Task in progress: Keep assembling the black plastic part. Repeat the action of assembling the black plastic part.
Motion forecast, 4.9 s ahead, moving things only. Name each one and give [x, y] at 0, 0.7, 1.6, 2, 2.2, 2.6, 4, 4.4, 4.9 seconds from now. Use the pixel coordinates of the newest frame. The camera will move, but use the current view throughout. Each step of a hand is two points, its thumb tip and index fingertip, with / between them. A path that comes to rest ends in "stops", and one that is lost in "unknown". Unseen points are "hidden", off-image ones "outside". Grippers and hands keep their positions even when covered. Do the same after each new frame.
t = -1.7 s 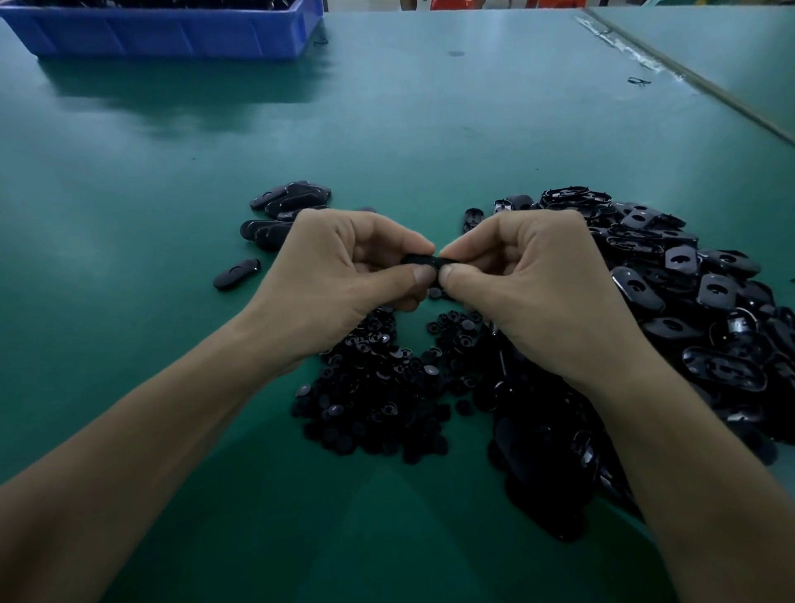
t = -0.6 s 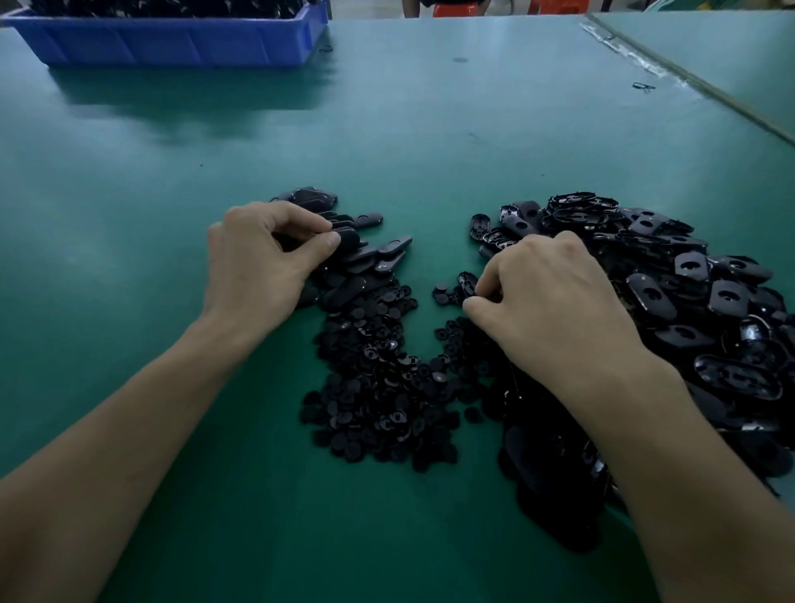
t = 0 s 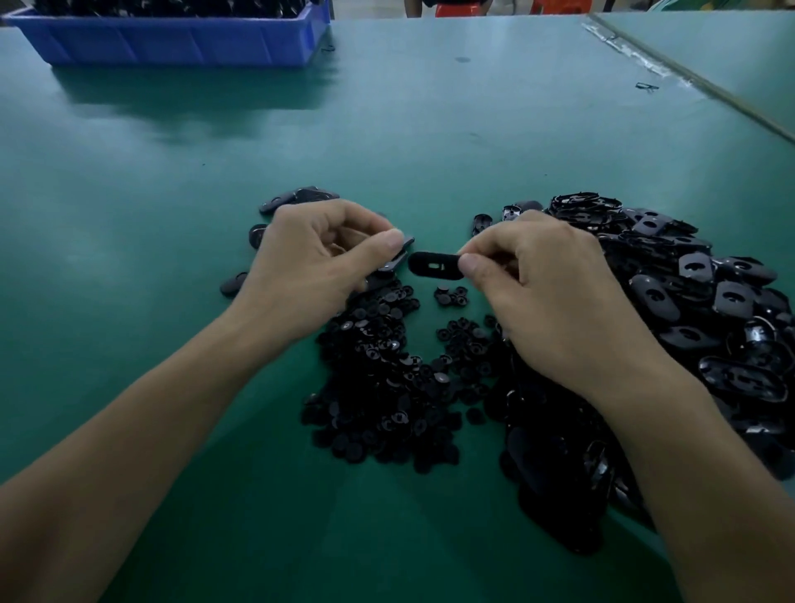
black oval plastic shell: [436, 265] [439, 253] [406, 241] [404, 249] [412, 245] [429, 245] [410, 260] [434, 257] [438, 261]
small black plastic button: hidden hidden hidden hidden [450, 267] [442, 252] hidden hidden hidden
left hand: [400, 237]/[396, 244] [440, 270]/[426, 252] [402, 223]/[396, 222] [398, 230]/[398, 221] [401, 233]/[395, 223] [413, 242]/[415, 232] [426, 270]/[431, 249] [433, 270]/[437, 240] [436, 275]/[438, 248]
right hand: [462, 251]/[452, 266] [457, 239]/[458, 220] [426, 309]/[441, 316] [456, 261]/[461, 283] [451, 264]/[443, 265] [442, 254]/[443, 252] [441, 267]/[425, 255] [447, 265]/[440, 255] [446, 269]/[451, 271]

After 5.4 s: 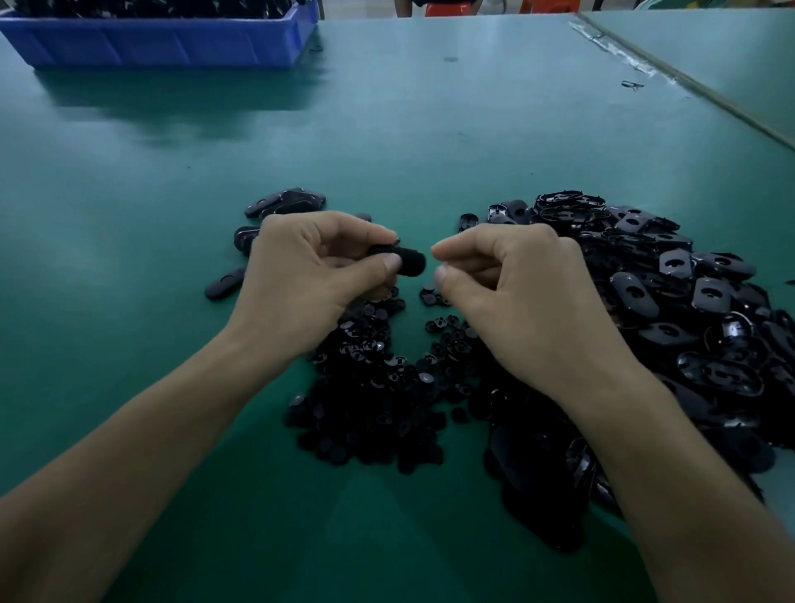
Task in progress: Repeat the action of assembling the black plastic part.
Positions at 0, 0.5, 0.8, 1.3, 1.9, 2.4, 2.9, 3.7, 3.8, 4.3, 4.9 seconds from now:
black oval plastic shell: [397, 260] [338, 250] [315, 245] hidden hidden hidden hidden hidden hidden hidden hidden
black oval plastic shell: hidden hidden hidden hidden hidden hidden [385, 228] [386, 248] [382, 248] [404, 253] [412, 245]
small black plastic button: hidden hidden hidden hidden hidden hidden hidden hidden [439, 268] [439, 265] [433, 245]
left hand: [396, 265]/[395, 242] [343, 238]/[328, 235] [333, 234]/[316, 223] [365, 240]/[359, 248] [400, 244]/[397, 259] [409, 248]/[414, 244] [381, 241]/[380, 217] [392, 238]/[386, 234] [402, 247]/[380, 232] [393, 243]/[381, 238] [401, 253]/[405, 230]
right hand: [442, 263]/[427, 251] [511, 259]/[521, 239] [485, 267]/[502, 256] [484, 268]/[506, 268] [482, 203]/[495, 229] [414, 262]/[403, 257] [430, 288]/[453, 280] [442, 265]/[444, 274] [440, 269]/[422, 250] [445, 262]/[427, 253] [427, 248]/[431, 247]

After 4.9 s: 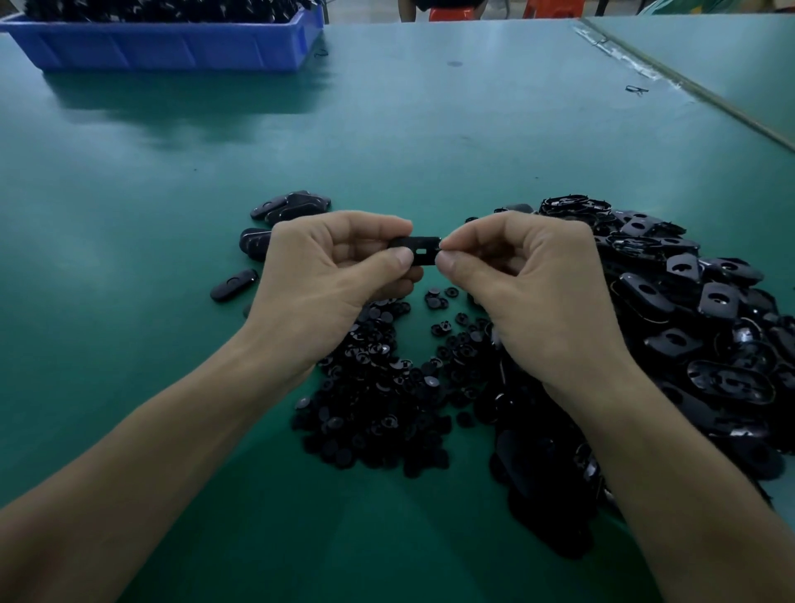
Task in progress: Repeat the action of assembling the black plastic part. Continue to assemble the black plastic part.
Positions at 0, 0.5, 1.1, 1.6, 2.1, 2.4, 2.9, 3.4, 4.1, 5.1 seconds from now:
black oval plastic shell: [419, 250] [426, 245] [424, 260] [403, 272] [420, 262] [422, 265] [422, 265] [340, 226] [331, 243] hidden
left hand: [408, 258]/[412, 234] [420, 266]/[424, 235] [424, 276]/[436, 250] [409, 274]/[411, 258] [424, 276]/[421, 253] [428, 283]/[427, 260] [421, 272]/[415, 255] [337, 220]/[330, 208] [328, 234]/[312, 225] [423, 263]/[420, 237]
right hand: [434, 253]/[439, 252] [435, 254]/[459, 250] [431, 265]/[466, 266] [428, 274]/[423, 263] [430, 271]/[423, 262] [432, 275]/[432, 274] [453, 254]/[431, 242] [454, 279]/[463, 262] [493, 245]/[473, 233] [444, 246]/[449, 241]

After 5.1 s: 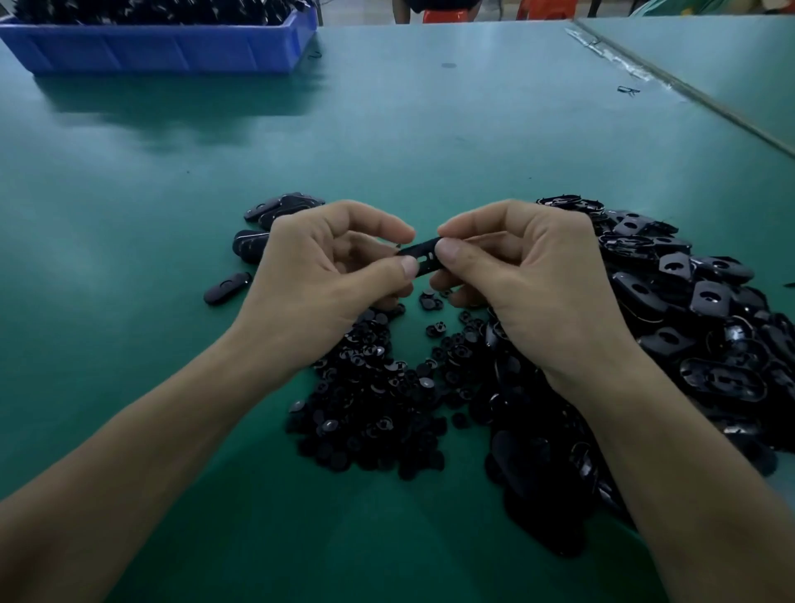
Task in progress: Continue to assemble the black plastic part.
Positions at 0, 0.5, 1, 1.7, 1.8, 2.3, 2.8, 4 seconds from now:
black oval plastic shell: [425, 256] [405, 260] [404, 284] [392, 248] [397, 250] [413, 252] [408, 253] [414, 259]
left hand: [417, 264]/[413, 238] [415, 251]/[412, 253] [414, 255]/[397, 256] [379, 239]/[380, 230] [386, 242]/[390, 231] [403, 248]/[410, 230] [415, 263]/[422, 239] [417, 266]/[418, 242]
right hand: [438, 246]/[442, 241] [455, 267]/[437, 249] [458, 286]/[446, 281] [424, 252]/[422, 227] [418, 256]/[419, 244] [422, 251]/[418, 245] [421, 263]/[420, 255] [421, 269]/[419, 259]

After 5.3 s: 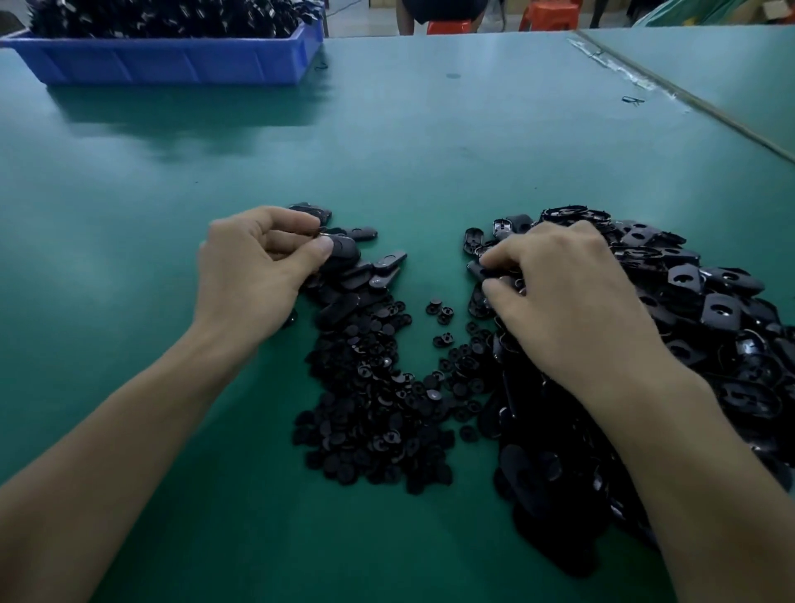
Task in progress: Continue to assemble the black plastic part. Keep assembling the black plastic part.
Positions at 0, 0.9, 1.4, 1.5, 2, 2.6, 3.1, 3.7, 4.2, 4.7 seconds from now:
black oval plastic shell: hidden hidden [477, 276] [481, 269] [431, 284] [410, 261] [394, 242] [399, 256] [397, 258] [395, 261]
left hand: [329, 237]/[318, 227] [332, 242]/[322, 251] [365, 251]/[359, 258] [369, 253]/[364, 260] [428, 272]/[421, 260] [391, 261]/[398, 255] [375, 243]/[381, 239] [384, 247]/[390, 241] stops
right hand: [488, 269]/[478, 256] [460, 288]/[490, 285] [486, 279]/[500, 286] [483, 272]/[499, 283] [435, 261]/[419, 268] [466, 266]/[452, 264] [437, 297]/[450, 292] [434, 300]/[440, 301] [414, 306]/[435, 301] [435, 277]/[442, 287]

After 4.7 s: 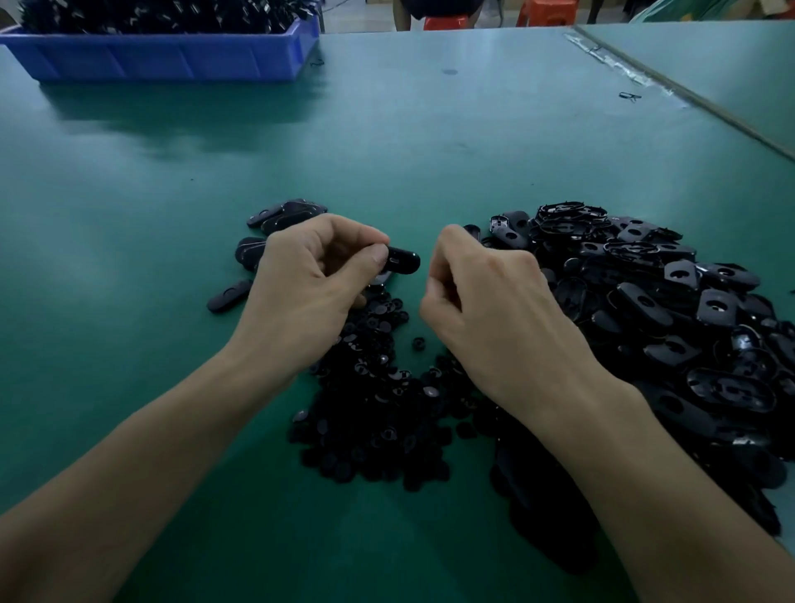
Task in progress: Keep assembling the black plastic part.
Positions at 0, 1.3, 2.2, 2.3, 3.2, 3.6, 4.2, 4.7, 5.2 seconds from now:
black oval plastic shell: [395, 260] [417, 261] [402, 277] [398, 275] [417, 272] [416, 280] [414, 280] [404, 265] [328, 251]
left hand: [383, 246]/[391, 244] [405, 258]/[406, 249] [421, 288]/[419, 267] [416, 284]/[418, 263] [420, 285]/[417, 260] [418, 292]/[417, 270] [413, 288]/[415, 270] [405, 270]/[399, 252] [323, 237]/[308, 228]
right hand: [436, 276]/[443, 285] [428, 262]/[425, 258] [425, 276]/[422, 275] [423, 275]/[416, 273] [423, 283]/[419, 274] [422, 287]/[422, 287] [422, 286]/[415, 283] [452, 250]/[431, 243] [478, 279]/[477, 255]

